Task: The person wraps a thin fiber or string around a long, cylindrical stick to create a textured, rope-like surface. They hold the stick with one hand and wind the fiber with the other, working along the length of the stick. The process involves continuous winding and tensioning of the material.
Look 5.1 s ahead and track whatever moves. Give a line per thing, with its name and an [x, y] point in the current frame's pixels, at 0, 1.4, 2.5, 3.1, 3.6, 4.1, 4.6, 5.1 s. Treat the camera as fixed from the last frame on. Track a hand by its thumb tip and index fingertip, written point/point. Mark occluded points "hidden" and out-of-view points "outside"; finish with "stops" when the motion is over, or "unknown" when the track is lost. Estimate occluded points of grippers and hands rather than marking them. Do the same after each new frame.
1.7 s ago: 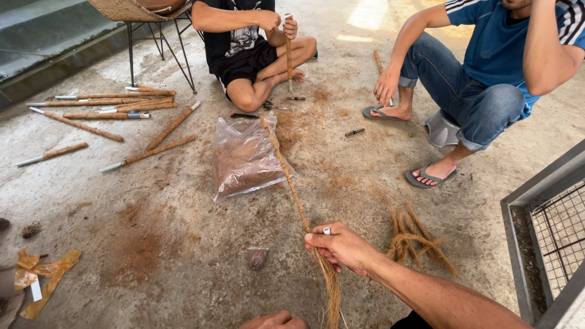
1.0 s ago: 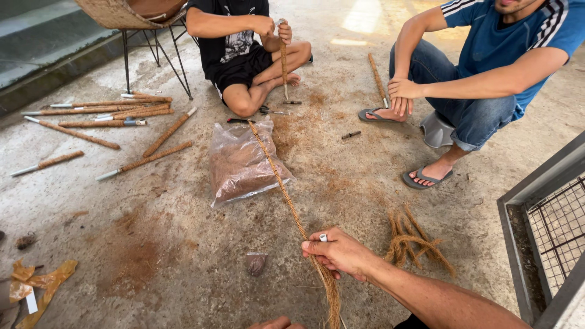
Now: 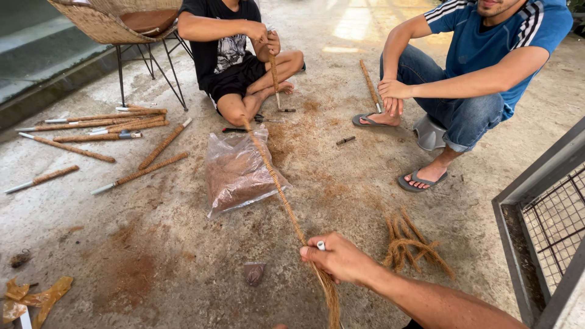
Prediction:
long thin stick wrapped in coconut fiber: [287, 208] [242, 229] [258, 219] [317, 203] [308, 205] [296, 199] [313, 218] [344, 269]
small white tube spool of dark thread: [321, 246] [310, 284] [318, 284] [326, 251] [320, 254] [323, 263] [308, 305] [323, 280]
left hand: outside/[304, 326] [292, 303]/[281, 282] [297, 297]/[291, 275] [291, 260]/[303, 257] [286, 258]/[292, 261] [277, 252]/[282, 255] [276, 260]/[275, 253] [282, 291]/[286, 291]
right hand: [303, 253]/[307, 265] [293, 287]/[305, 287] [292, 288]/[299, 293] [303, 249]/[293, 258] [297, 252]/[284, 237] [298, 265]/[315, 272] [300, 296]/[306, 292] [302, 285]/[319, 278]

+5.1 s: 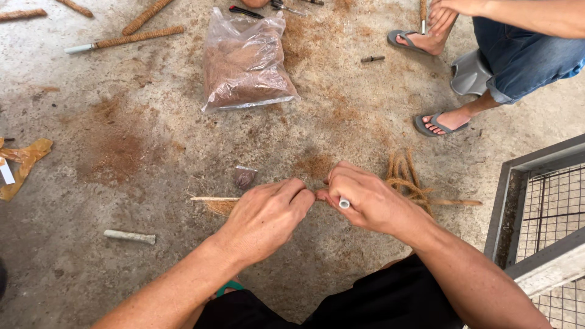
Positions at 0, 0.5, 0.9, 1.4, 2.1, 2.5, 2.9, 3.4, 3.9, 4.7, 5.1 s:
long thin stick wrapped in coconut fiber: [370, 197] [365, 210] [372, 201] [345, 185] [294, 170] [273, 160] [267, 166] [265, 160] [265, 165] [224, 186] [220, 188]
small white tube spool of dark thread: [345, 203] [343, 183] [345, 174] [358, 161] [334, 152] [324, 146] [316, 146] [321, 152] [315, 170] [309, 174] [313, 171]
left hand: [295, 204]/[300, 204] [302, 207]/[302, 203] [301, 200]/[313, 183] [325, 184]/[321, 175] [291, 165]/[295, 158] [282, 157]/[288, 155] [287, 158]/[282, 151] [279, 152]/[279, 156] [279, 155]/[280, 156] [277, 167]/[278, 162] [285, 175]/[280, 175]
right hand: [320, 203]/[342, 201] [319, 194]/[346, 192] [319, 182]/[344, 185] [327, 155]/[347, 170] [306, 148]/[323, 162] [297, 143]/[317, 156] [290, 144]/[311, 158] [292, 154]/[315, 162] [291, 173]/[313, 175] [296, 181]/[305, 177] [305, 181]/[309, 176]

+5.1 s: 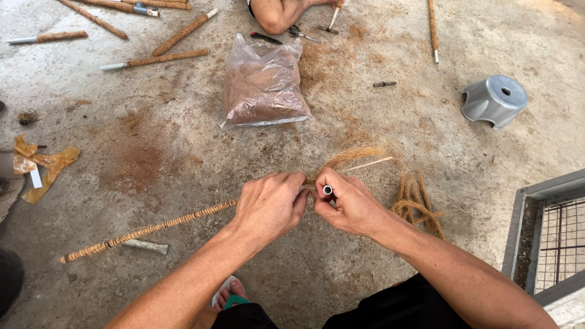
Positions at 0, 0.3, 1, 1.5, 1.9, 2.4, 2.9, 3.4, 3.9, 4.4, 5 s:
long thin stick wrapped in coconut fiber: [238, 202] [232, 201] [237, 204] [233, 211] [235, 212] [235, 211] [241, 211] [255, 203] [278, 186] [281, 186] [283, 182]
small white tube spool of dark thread: [327, 190] [325, 189] [328, 213] [328, 215] [328, 215] [327, 218] [328, 219] [326, 219] [324, 219] [324, 217] [329, 218]
left hand: [300, 193]/[295, 192] [307, 194]/[298, 193] [300, 186]/[296, 190] [304, 187]/[302, 181] [303, 190]/[307, 182] [304, 189]/[307, 180] [303, 181]/[308, 173] [301, 175]/[304, 171] stops
right hand: [318, 199]/[323, 194] [317, 203]/[321, 194] [311, 217]/[326, 213] [311, 218]/[327, 214] [311, 218]/[326, 215] [311, 221]/[326, 219] [310, 221]/[326, 219] [309, 222]/[324, 218] [307, 224]/[323, 216] [307, 224]/[324, 216] [309, 223]/[328, 219]

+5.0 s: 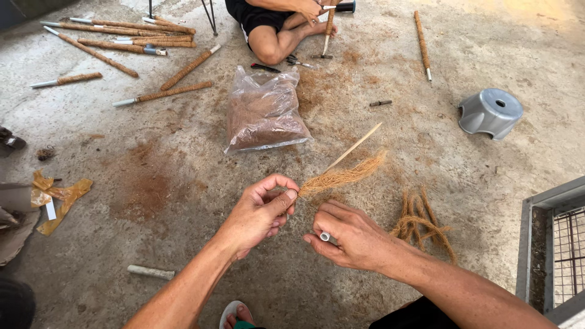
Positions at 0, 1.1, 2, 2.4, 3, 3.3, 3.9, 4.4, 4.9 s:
long thin stick wrapped in coconut fiber: [279, 203] [281, 207] [284, 205] [286, 206] [231, 227] [229, 224] [230, 220] [263, 135] [339, 136]
small white tube spool of dark thread: [325, 237] [333, 248] [340, 234] [340, 231] [336, 237] [337, 235] [336, 228] [354, 209] [385, 191]
left hand: [296, 193]/[299, 195] [295, 195]/[298, 200] [294, 201]/[300, 192] [296, 200]/[303, 198] [292, 222]/[302, 215] [293, 226]/[300, 218] [292, 222]/[303, 209] [325, 217]/[335, 195] [334, 194]/[335, 185]
right hand: [306, 242]/[324, 237] [307, 244]/[328, 243] [313, 229]/[315, 205] [315, 213]/[314, 202] [312, 229]/[329, 227] [312, 231]/[332, 226] [315, 231]/[329, 221] [332, 204]/[339, 206] [344, 189]/[375, 195]

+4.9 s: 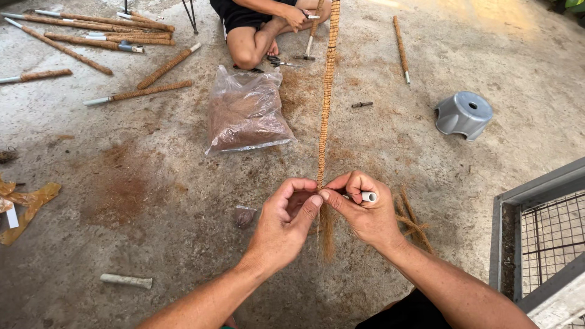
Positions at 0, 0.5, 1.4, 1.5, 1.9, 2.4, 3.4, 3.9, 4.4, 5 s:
long thin stick wrapped in coconut fiber: [323, 142] [336, 145] [349, 147] [346, 147] [334, 142] [317, 137] [341, 229] [356, 232] [358, 230] [354, 215]
small white tube spool of dark thread: [367, 196] [375, 201] [374, 217] [373, 219] [370, 217] [354, 231] [340, 216] [335, 202] [334, 199] [350, 192]
left hand: [318, 200]/[319, 191] [322, 204]/[321, 193] [320, 194]/[320, 204] [317, 192]/[318, 202] [305, 187]/[309, 184] [296, 182]/[296, 184] [294, 228]/[296, 226] [298, 233]/[297, 231] [301, 230]/[303, 214] [311, 223]/[310, 221]
right hand: [328, 195]/[358, 201] [332, 197]/[360, 204] [336, 203]/[362, 216] [342, 203]/[361, 217] [347, 197]/[352, 212] [326, 217]/[336, 215] [317, 213]/[335, 215] [313, 212]/[335, 216] [318, 204]/[334, 211] [327, 187]/[344, 197]

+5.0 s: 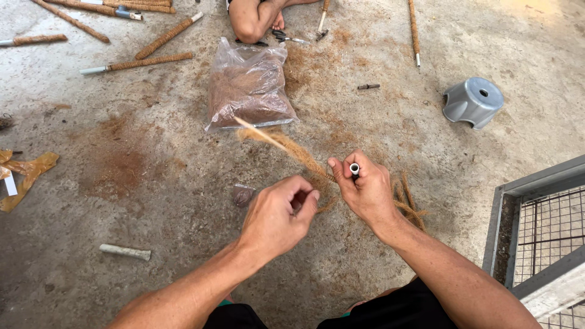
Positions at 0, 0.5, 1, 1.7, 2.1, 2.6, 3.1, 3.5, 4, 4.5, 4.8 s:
long thin stick wrapped in coconut fiber: [356, 194] [337, 196] [335, 201] [354, 186] [353, 189] [342, 195] [348, 206] [354, 189] [352, 186] [347, 201] [346, 200]
small white tube spool of dark thread: [355, 170] [347, 178] [351, 171] [353, 182] [347, 193] [347, 184] [350, 179] [353, 184] [342, 195] [352, 185] [354, 183]
left hand: [313, 200]/[312, 198] [311, 177]/[307, 185] [310, 182]/[316, 182] [310, 187]/[309, 167] [307, 184]/[307, 180] [305, 191]/[305, 188] [308, 199]/[307, 196] [309, 193]/[308, 170] [305, 182]/[303, 179] [308, 198]/[309, 193] [308, 199]/[307, 190]
right hand: [331, 164]/[348, 175] [321, 169]/[340, 182] [323, 172]/[340, 184] [325, 168]/[346, 183] [320, 174]/[341, 189] [317, 180]/[341, 193] [319, 185]/[342, 195] [322, 176]/[346, 189] [316, 181]/[339, 190] [321, 187]/[345, 195] [322, 187]/[346, 194]

